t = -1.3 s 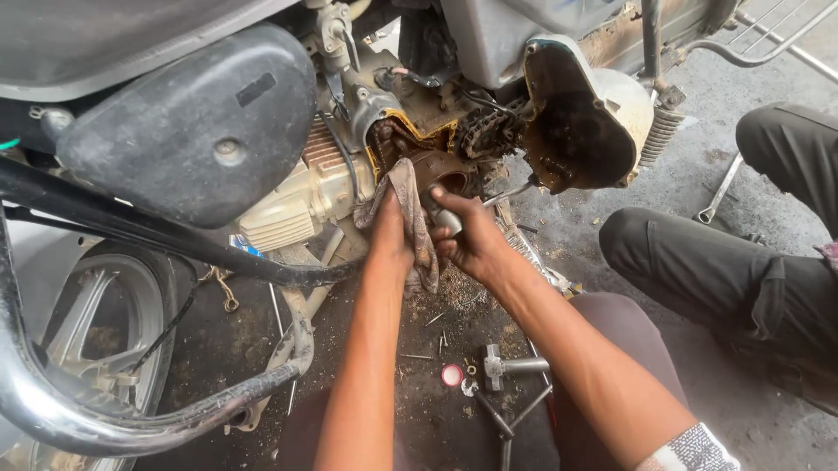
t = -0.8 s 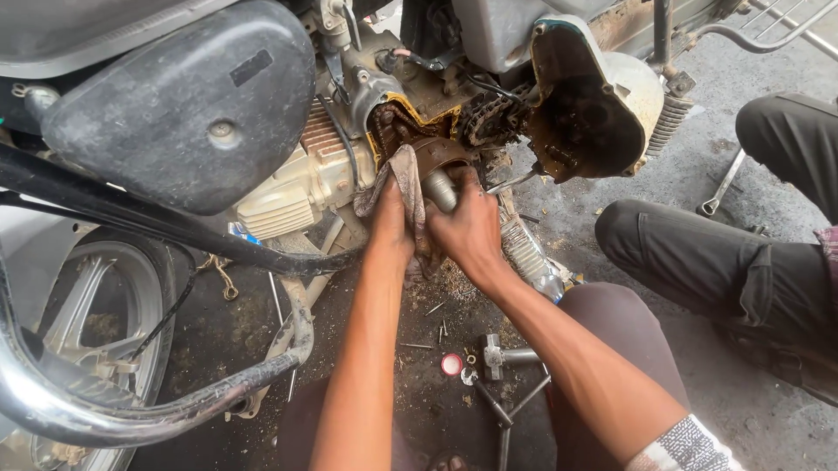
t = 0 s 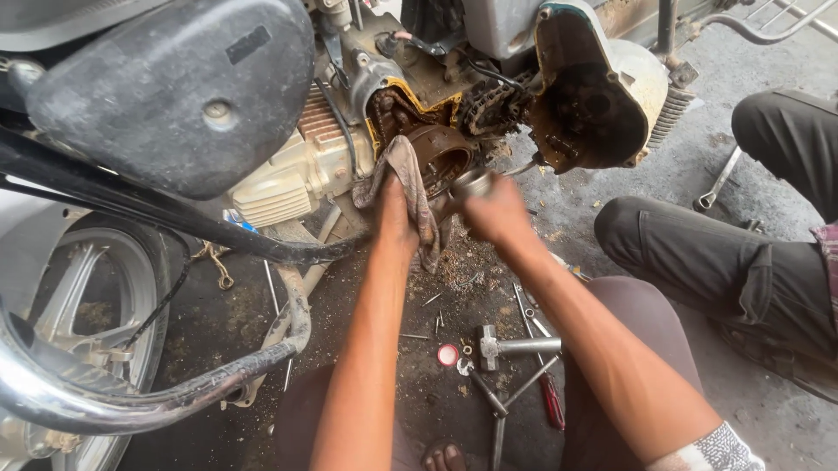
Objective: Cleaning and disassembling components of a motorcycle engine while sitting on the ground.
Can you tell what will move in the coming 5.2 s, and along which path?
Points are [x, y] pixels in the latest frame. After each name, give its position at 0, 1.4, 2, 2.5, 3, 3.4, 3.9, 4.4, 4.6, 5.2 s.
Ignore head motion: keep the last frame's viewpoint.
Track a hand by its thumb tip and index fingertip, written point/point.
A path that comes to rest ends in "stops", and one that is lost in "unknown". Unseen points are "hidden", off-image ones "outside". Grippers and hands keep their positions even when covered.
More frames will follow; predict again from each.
dirty cloth rag: [409, 183] [392, 182] [345, 207] [319, 208] [328, 217] [331, 220] [324, 200] [337, 212] [338, 205] [331, 190]
steel socket with short bar handle: [471, 186] [466, 210] [419, 392] stops
small metal nut: hidden hidden hidden hidden [442, 175] [425, 164] [424, 167] [421, 168] stops
left hand: [398, 157]/[418, 158] [402, 194]/[385, 188] [352, 184]/[339, 179] [315, 184]/[301, 168] [319, 187]/[308, 170] [322, 186]/[316, 178] [329, 185]/[322, 176] [339, 185]/[335, 181] stops
right hand: [447, 204]/[472, 176] [450, 212]/[466, 179] [440, 346]/[444, 335] [454, 323]/[457, 316] [444, 187]/[451, 175] [425, 174]/[435, 161] [421, 177]/[432, 165] [420, 167]/[425, 167] [419, 175]/[426, 166] [414, 171]/[426, 167]

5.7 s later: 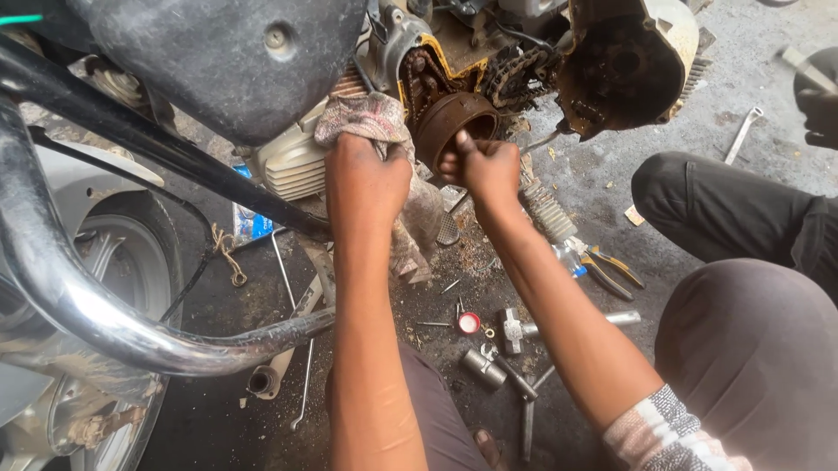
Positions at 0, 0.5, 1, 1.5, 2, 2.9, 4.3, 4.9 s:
right hand: [458, 133]/[450, 153] [465, 148]/[471, 134] [459, 148]/[470, 136] [467, 132]/[458, 168] [461, 139]/[462, 148] [465, 149]/[474, 138] stops

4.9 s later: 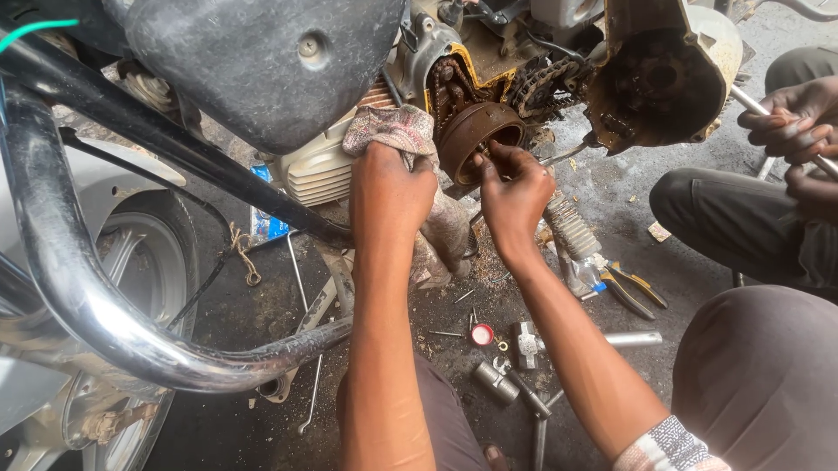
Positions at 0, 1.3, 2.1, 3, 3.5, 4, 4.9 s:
dirty cloth rag: [406, 164] [438, 200] [437, 204] [438, 211] stops
left hand: [427, 163]/[420, 166] [471, 152]/[444, 177] [468, 151]/[434, 189] [463, 151]/[438, 192] [462, 152]/[433, 187] [464, 152]/[431, 183] [466, 154]/[437, 177]
right hand: [483, 157]/[493, 147] [482, 155]/[487, 154] [478, 140]/[471, 168] [475, 164]/[471, 156] [500, 159]/[486, 152] [494, 153]/[492, 142] [479, 160]/[490, 145]

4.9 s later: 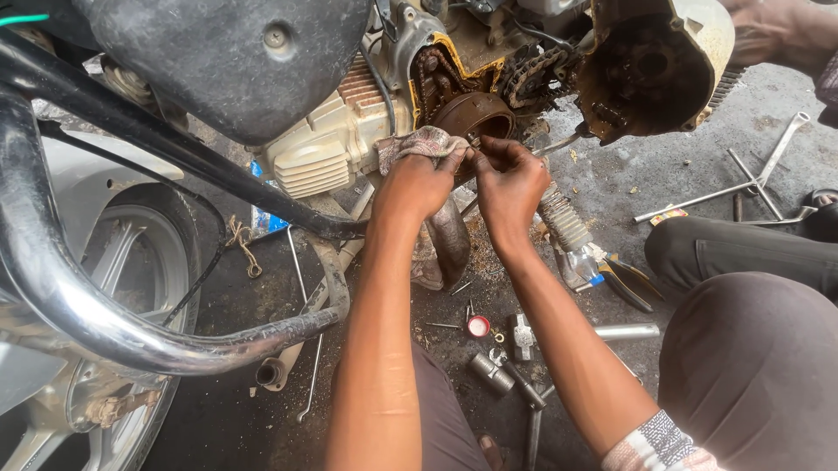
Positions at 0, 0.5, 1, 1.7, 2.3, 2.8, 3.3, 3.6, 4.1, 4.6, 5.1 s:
dirty cloth rag: [435, 203] [435, 204] [436, 203] [438, 203] [439, 207] [438, 208] [420, 148] [431, 134] [627, 84] [591, 105] [449, 228]
silver engine side cover: [652, 68] [652, 68] [652, 68] [652, 68] [652, 68] [652, 68] [652, 68] [652, 68] [608, 116] [635, 121] [618, 112]
left hand: [461, 146]/[434, 169] [461, 146]/[433, 171] [462, 147]/[432, 172] [460, 148]/[432, 178] [463, 152]/[431, 173] [464, 150]/[431, 182] [456, 147]/[415, 170] [486, 148]/[456, 157] [685, 99]/[666, 89] [595, 101]/[579, 62] [424, 154]/[403, 138]
right hand: [475, 152]/[486, 136] [476, 152]/[487, 141] [484, 152]/[484, 138] [474, 164]/[481, 181] [473, 160]/[477, 147] [475, 148]/[475, 140] [475, 156]/[479, 149] [470, 166]/[489, 156] [465, 153]/[475, 143] [476, 152]/[479, 144] [480, 147]/[480, 148]

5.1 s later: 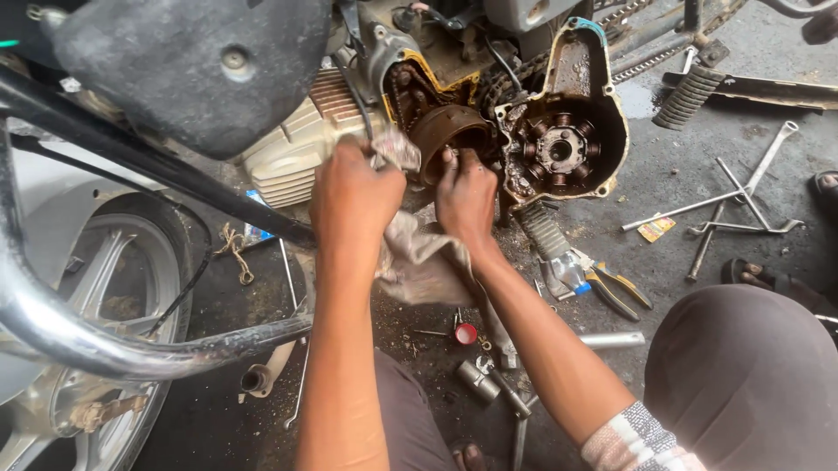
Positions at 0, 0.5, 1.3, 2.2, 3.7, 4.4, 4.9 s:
dirty cloth rag: [412, 235] [432, 255] hidden [489, 200] [433, 254] [425, 249] [419, 242]
silver engine side cover: [563, 131] [563, 131] [605, 79] [592, 72] [596, 83] stops
left hand: [386, 163]/[367, 146] [472, 201]/[457, 225] [555, 160]/[549, 160] [545, 122]/[547, 134] [420, 138]/[396, 184] [412, 130]/[398, 169] [408, 127]/[400, 171]
right hand: [451, 154]/[453, 155] [512, 134]/[512, 144] [601, 114]/[675, 39] [586, 109]/[672, 30] [487, 145]/[481, 164] [440, 149]/[436, 163] [449, 159]/[447, 148]

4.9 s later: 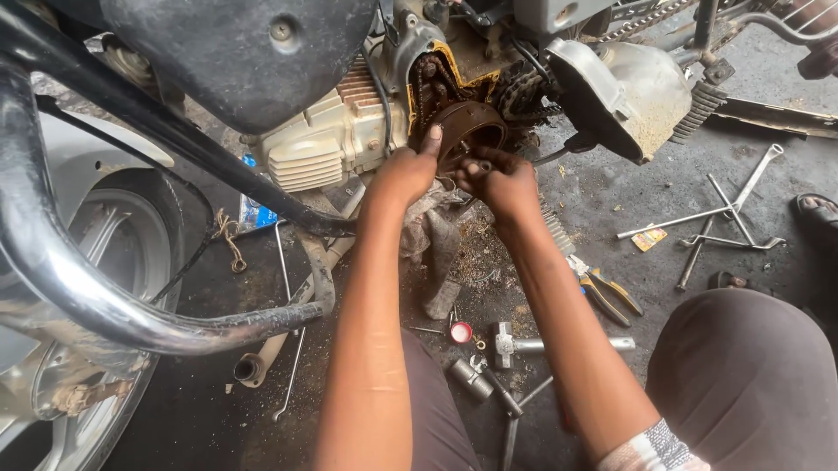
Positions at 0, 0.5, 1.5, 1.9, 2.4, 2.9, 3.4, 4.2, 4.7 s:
dirty cloth rag: [436, 242] [440, 242] [440, 245] [438, 244] [438, 245] [438, 244] [437, 203] [456, 164] [482, 236]
left hand: [437, 126]/[420, 171] [439, 125]/[417, 164] [442, 124]/[421, 165] [441, 123]/[421, 166] [440, 123]/[420, 165] [439, 121]/[424, 167] [446, 127]/[428, 158] [447, 127]/[450, 119] [494, 134]/[493, 137]
right hand: [472, 161]/[470, 151] [470, 159]/[482, 140] [469, 157]/[482, 148] [472, 153]/[481, 150] [468, 152]/[479, 152] [467, 146]/[476, 157] [429, 216]/[429, 191] [516, 151]/[452, 101] [519, 203]/[496, 163]

